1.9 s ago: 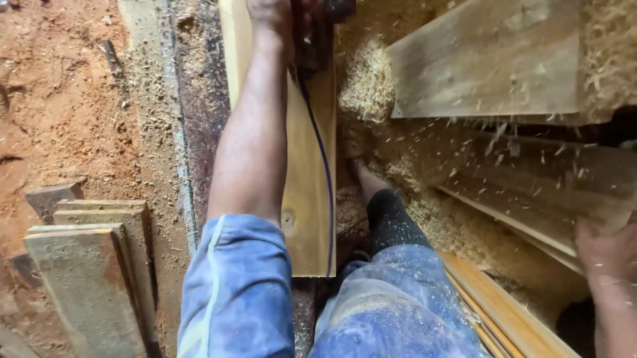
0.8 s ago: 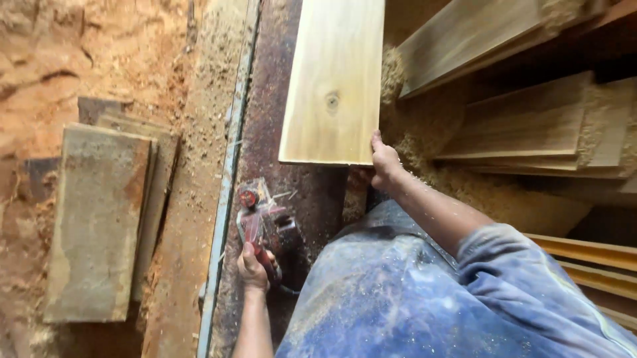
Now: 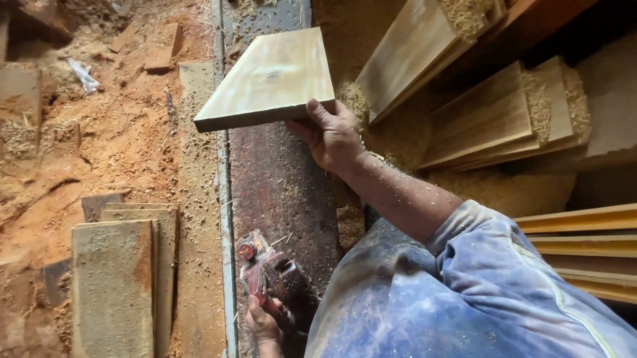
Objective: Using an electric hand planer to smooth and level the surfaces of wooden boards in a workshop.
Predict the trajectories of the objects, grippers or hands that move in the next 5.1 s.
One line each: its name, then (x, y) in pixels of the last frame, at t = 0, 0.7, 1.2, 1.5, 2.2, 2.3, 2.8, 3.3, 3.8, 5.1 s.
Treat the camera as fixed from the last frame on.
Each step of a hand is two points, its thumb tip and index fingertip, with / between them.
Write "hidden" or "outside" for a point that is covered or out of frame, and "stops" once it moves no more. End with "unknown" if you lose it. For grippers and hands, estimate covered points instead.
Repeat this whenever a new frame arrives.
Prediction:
red electric hand planer: (271, 273) (263, 269) (265, 240) (292, 219) (287, 191) (285, 183) (268, 123) (243, 19) (200, 1) (270, 282)
pale planed board with a knot: (275, 76) (284, 103) (280, 133) (270, 123) (270, 117) (270, 115) (265, 95) (278, 125) (267, 90) (282, 93)
left hand: (249, 297)/(273, 296) (249, 293)/(269, 290) (234, 271)/(270, 269) (283, 263)/(306, 266) (280, 229)/(304, 236) (275, 218)/(302, 230) (252, 135)/(280, 157) outside/(240, 21) outside (250, 299)/(270, 302)
right hand: (314, 101)/(310, 98) (304, 164)/(307, 152) (297, 207)/(300, 164) (303, 203)/(296, 162) (294, 159)/(272, 181) (293, 169)/(276, 188) (305, 217)/(305, 218) (296, 216)/(300, 181) (297, 220)/(299, 169) (327, 126)/(319, 122)

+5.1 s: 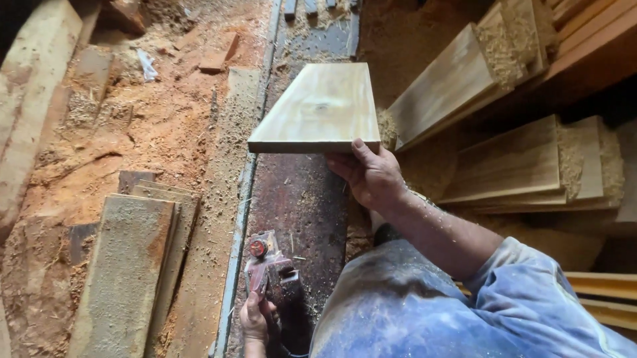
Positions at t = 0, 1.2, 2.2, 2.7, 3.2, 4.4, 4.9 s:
red electric hand planer: (273, 281) (274, 274) (268, 272) (269, 261) (309, 221) (316, 233) (310, 191)
pale planed board with a knot: (320, 104) (320, 127) (309, 128) (307, 141) (306, 134) (307, 139) (306, 127)
left hand: (251, 293)/(269, 302) (261, 263)/(245, 259) (248, 270)/(251, 274) (275, 279)/(265, 283) (322, 261)/(312, 262) (330, 275)/(322, 281) (321, 228)/(315, 227)
right hand: (357, 140)/(350, 135) (327, 215)/(334, 188) (319, 222)/(330, 180) (311, 213)/(320, 172) (323, 188)/(315, 170) (321, 203)/(322, 173) (320, 198)/(317, 176)

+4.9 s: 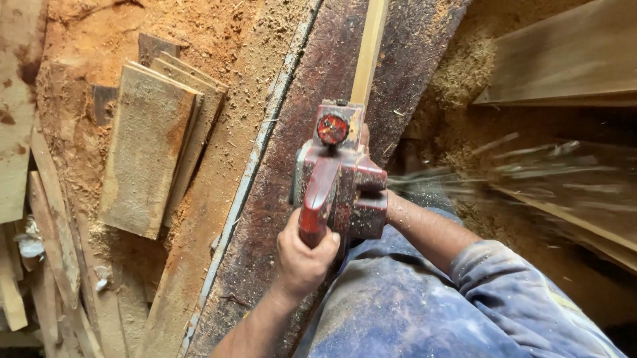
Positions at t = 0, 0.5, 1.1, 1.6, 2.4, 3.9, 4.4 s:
red electric hand planer: (336, 179) (356, 87) outside outside (270, 211) (269, 211) (274, 217)
pale planed board with a knot: (370, 55) (379, 5) (368, 54) (399, 19) (381, 88) (387, 88) (388, 84)
left hand: (332, 234)/(326, 229) (343, 131)/(339, 123) outside outside (267, 236)/(263, 232) (263, 233)/(256, 229) (272, 184)/(256, 177)
right hand: (354, 157)/(360, 131) (333, 176)/(347, 152) (333, 177)/(366, 140) (380, 190)/(381, 149) (488, 169)/(404, 126) (521, 155)/(409, 103) (524, 149)/(415, 101)

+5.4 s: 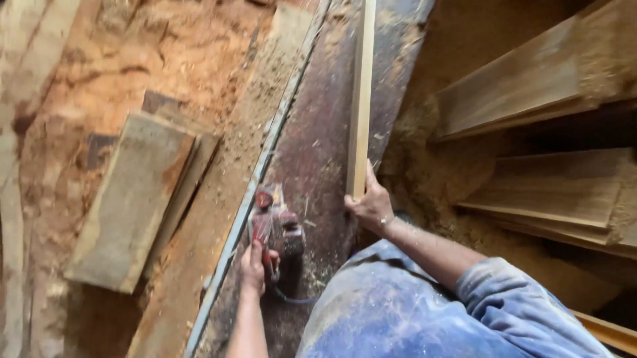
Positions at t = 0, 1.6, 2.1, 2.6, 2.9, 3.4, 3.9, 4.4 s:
red electric hand planer: (276, 229) (357, 203) (359, 176) (367, 105) (376, 32) outside (276, 159) (274, 242)
pale planed board with a knot: (362, 89) (357, 121) (357, 110) (359, 75) (357, 165) (358, 92) (388, 101) (392, 90)
left hand: (254, 243)/(268, 248) (349, 243)/(355, 250) (351, 212)/(356, 221) (352, 119)/(362, 144) (361, 24)/(368, 63) outside (260, 148)/(271, 180) (251, 251)/(269, 264)
right hand: (346, 198)/(369, 159) (354, 187)/(360, 160) (333, 214)/(355, 185) (338, 200)/(342, 192) (354, 177)/(360, 146) (345, 205)/(365, 170) (401, 181)/(395, 180) (475, 135)/(408, 122)

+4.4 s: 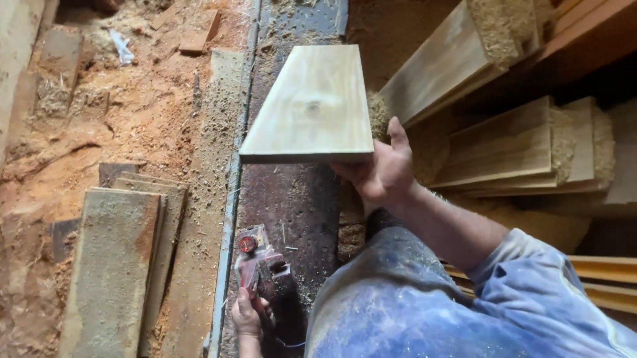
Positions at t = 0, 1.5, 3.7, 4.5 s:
red electric hand planer: (261, 273) (265, 271) (280, 223) (336, 172)
pale planed board with a knot: (315, 101) (318, 97) (319, 129) (314, 102)
left hand: (240, 289)/(262, 297) (241, 289)/(264, 296) (268, 239)/(281, 242) (334, 182)/(337, 199)
right hand: (396, 120)/(340, 125) (343, 123)/(348, 113) (345, 164)/(353, 163) (323, 147)/(336, 146)

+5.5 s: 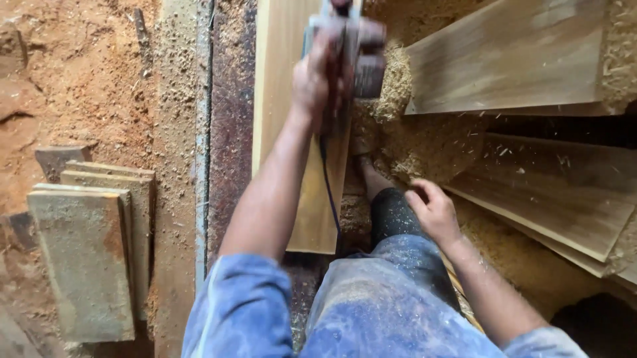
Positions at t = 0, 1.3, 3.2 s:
red electric hand planer: (344, 60) (330, 164) (358, 0)
left hand: (322, 39)/(341, 70) (315, 188)/(323, 203) outside
right hand: (409, 194)/(411, 182) (324, 143)/(335, 112) unknown

